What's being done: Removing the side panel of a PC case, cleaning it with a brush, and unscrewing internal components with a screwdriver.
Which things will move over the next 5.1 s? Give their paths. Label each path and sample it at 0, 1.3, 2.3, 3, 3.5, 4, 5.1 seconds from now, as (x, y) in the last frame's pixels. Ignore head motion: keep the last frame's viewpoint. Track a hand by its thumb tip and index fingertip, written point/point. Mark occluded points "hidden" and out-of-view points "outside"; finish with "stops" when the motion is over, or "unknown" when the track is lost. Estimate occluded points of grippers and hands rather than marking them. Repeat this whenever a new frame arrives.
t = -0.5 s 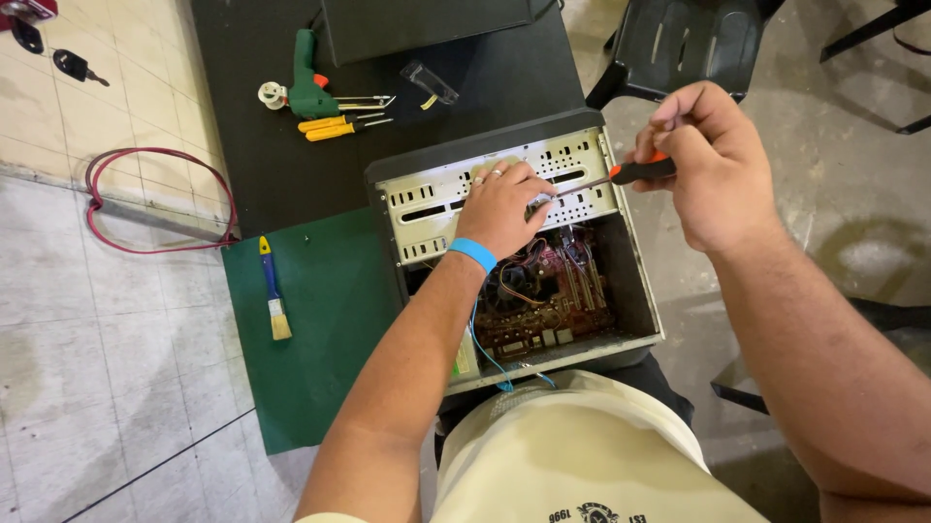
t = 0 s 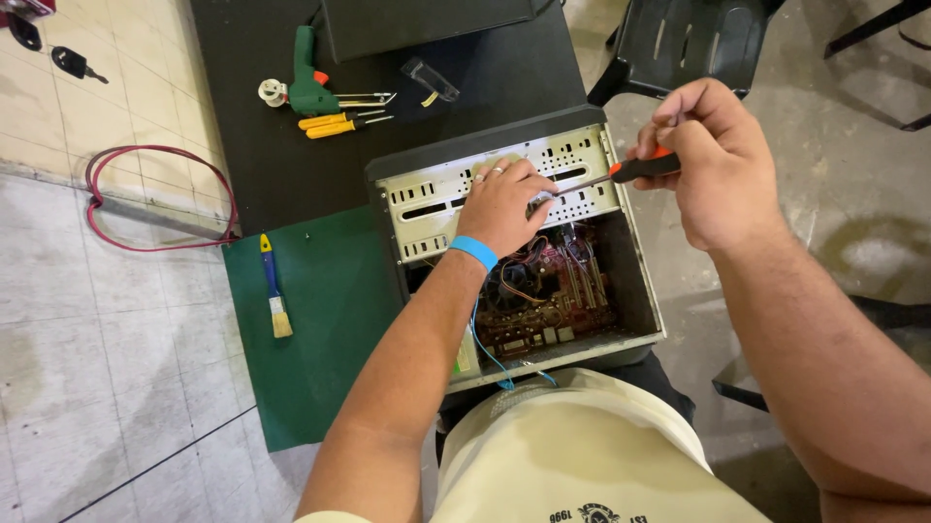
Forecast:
black and orange screwdriver: (623, 171) (606, 179) (636, 173) (621, 172) (627, 149) (623, 167) (640, 166)
right hand: (676, 139)/(663, 123) (641, 144)/(624, 136) (723, 76)/(692, 143) (670, 97)/(646, 148) (674, 146)/(648, 124) (654, 98)/(638, 112) (749, 74)/(684, 158)

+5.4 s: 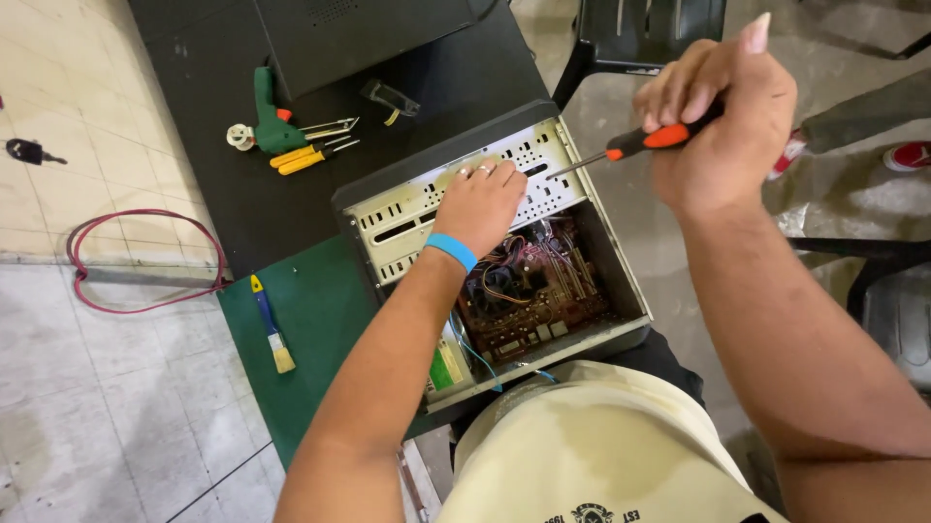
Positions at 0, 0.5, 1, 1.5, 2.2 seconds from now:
black and orange screwdriver: (626, 147) (648, 169) (673, 191) (666, 211) (656, 217)
right hand: (758, 36)/(693, 119) (765, 71)/(719, 139) (826, 89)/(782, 148) (783, 123)/(759, 172) (758, 132)/(741, 174)

